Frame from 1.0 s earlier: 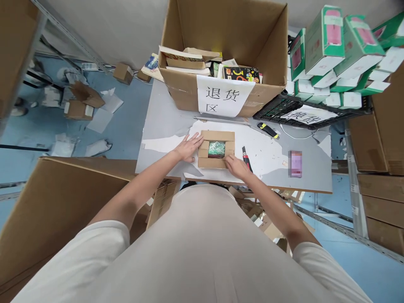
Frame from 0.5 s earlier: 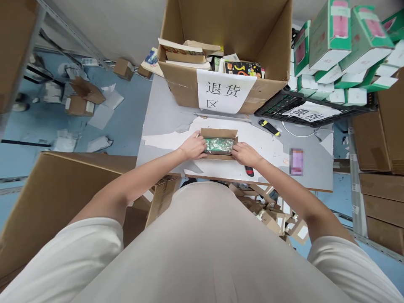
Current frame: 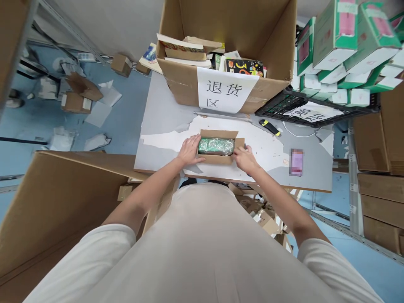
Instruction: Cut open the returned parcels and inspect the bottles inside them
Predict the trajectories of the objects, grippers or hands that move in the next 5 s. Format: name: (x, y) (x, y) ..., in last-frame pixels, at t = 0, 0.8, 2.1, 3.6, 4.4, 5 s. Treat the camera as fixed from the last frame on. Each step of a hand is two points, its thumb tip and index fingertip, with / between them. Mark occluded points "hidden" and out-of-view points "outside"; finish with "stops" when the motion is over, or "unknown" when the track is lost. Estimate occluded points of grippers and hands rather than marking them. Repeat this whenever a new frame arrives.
green and white product box: (216, 146) (216, 146) (216, 146) (217, 146) (213, 146) (223, 165)
clear bubble wrap: (217, 146) (216, 135) (213, 138) (243, 126) stops
left hand: (205, 159)/(202, 137) (203, 140)/(202, 132) (205, 158)/(201, 139) (205, 159)/(201, 141) (205, 159)/(201, 139) (203, 152)/(202, 129)
right hand: (237, 155)/(232, 156) (232, 152)/(226, 152) (225, 150)/(226, 145) (208, 153)/(202, 145) (218, 155)/(213, 145) (224, 175)/(226, 165)

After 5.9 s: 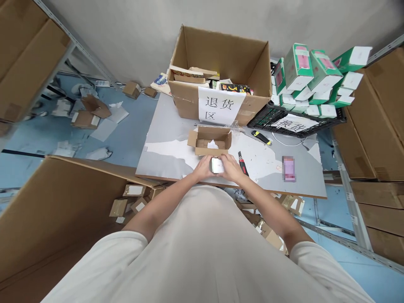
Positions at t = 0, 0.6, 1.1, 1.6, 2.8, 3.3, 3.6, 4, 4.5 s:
green and white product box: (217, 166) (217, 169) (220, 168) (218, 165) (228, 168) stops
white bottle: hidden hidden (219, 163) (218, 163) (230, 127) (229, 128) (229, 126) (227, 129) (237, 136)
left hand: (219, 176)/(216, 159) (213, 175)/(221, 159) (211, 176)/(213, 162) (219, 174)/(215, 160) (219, 154)/(217, 146) (224, 155)/(215, 144) (210, 148)/(216, 146) (210, 149)/(221, 149) (228, 177)/(224, 151)
right hand: (218, 175)/(218, 159) (225, 173)/(218, 164) (231, 172)/(230, 166) (221, 164)/(217, 165) (249, 102)/(242, 95) (242, 102)/(243, 99) (252, 98)/(241, 96) (243, 108)/(235, 95) (252, 137)/(250, 117)

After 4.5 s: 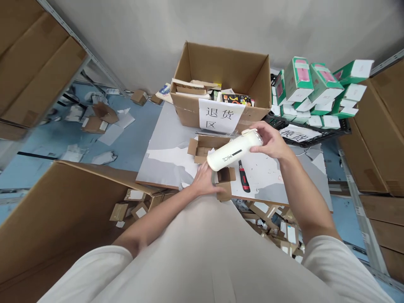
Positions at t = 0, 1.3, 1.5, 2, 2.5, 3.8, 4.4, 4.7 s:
small cardboard parcel with flaps: (207, 148) (207, 148) (207, 148) (207, 148) (207, 148) (225, 138) stops
green and white product box: (225, 179) (219, 175) (221, 178) (219, 174) (218, 174) (365, 71) (341, 76) (340, 76)
white bottle: (234, 150) (220, 173) (220, 173) hidden hidden hidden hidden hidden
left hand: (225, 190)/(223, 163) (219, 184)/(212, 167) (213, 188)/(218, 173) (216, 184)/(217, 172) (216, 183)/(216, 171) (201, 164)/(205, 159) stops
right hand: (249, 152)/(247, 131) (229, 179)/(226, 164) (234, 182)/(226, 170) (221, 175)/(219, 165) (218, 181)/(217, 173) (353, 82)/(375, 84) (345, 90)/(346, 99) (354, 102)/(372, 98)

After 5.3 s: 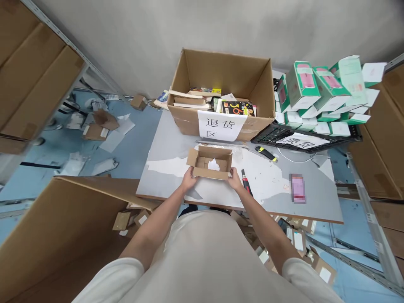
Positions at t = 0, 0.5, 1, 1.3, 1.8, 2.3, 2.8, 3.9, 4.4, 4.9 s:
small cardboard parcel with flaps: (213, 162) (211, 169) (210, 163) (212, 176) (245, 201) (285, 273) (284, 294) (267, 253) stops
clear bubble wrap: (235, 152) (235, 152) (235, 152) (235, 152) (235, 152) (235, 152) (235, 152) (227, 159) (277, 232) (273, 236)
white paper scrap: (213, 165) hidden hidden hidden (223, 171) (223, 171) (223, 171) (222, 169) (258, 229) (272, 240)
left hand: (198, 177)/(197, 168) (200, 187)/(192, 170) (202, 180)/(191, 167) (203, 184)/(193, 171) (221, 210)/(221, 189) (262, 264)/(273, 252) (281, 278)/(294, 270) (217, 176)/(222, 159) (251, 224)/(258, 218) (254, 251)/(259, 233)
right hand: (225, 175)/(227, 168) (218, 189)/(227, 173) (217, 182)/(218, 171) (219, 188)/(224, 181) (260, 230)/(262, 221) outside outside (225, 177)/(228, 159) (260, 235)/(265, 223) (268, 246)/(277, 232)

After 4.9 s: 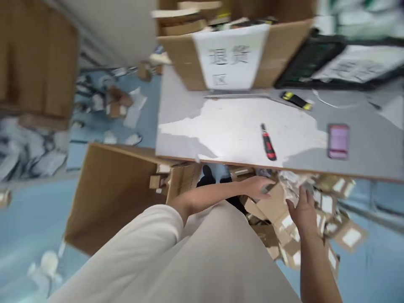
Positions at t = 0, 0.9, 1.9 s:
left hand: (268, 199)/(276, 183) (129, 203)/(123, 199) (172, 205)/(173, 204)
right hand: (286, 197)/(299, 184) (136, 170)/(132, 167) (158, 178)/(155, 176)

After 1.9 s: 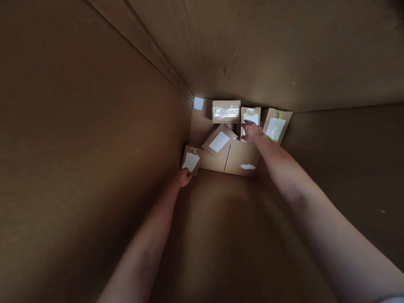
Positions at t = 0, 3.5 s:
taped cardboard parcel: (226, 111) (225, 152)
left hand: (193, 174)/(192, 170) (213, 158)/(210, 154)
right hand: (242, 137)/(241, 125) (236, 154)/(239, 155)

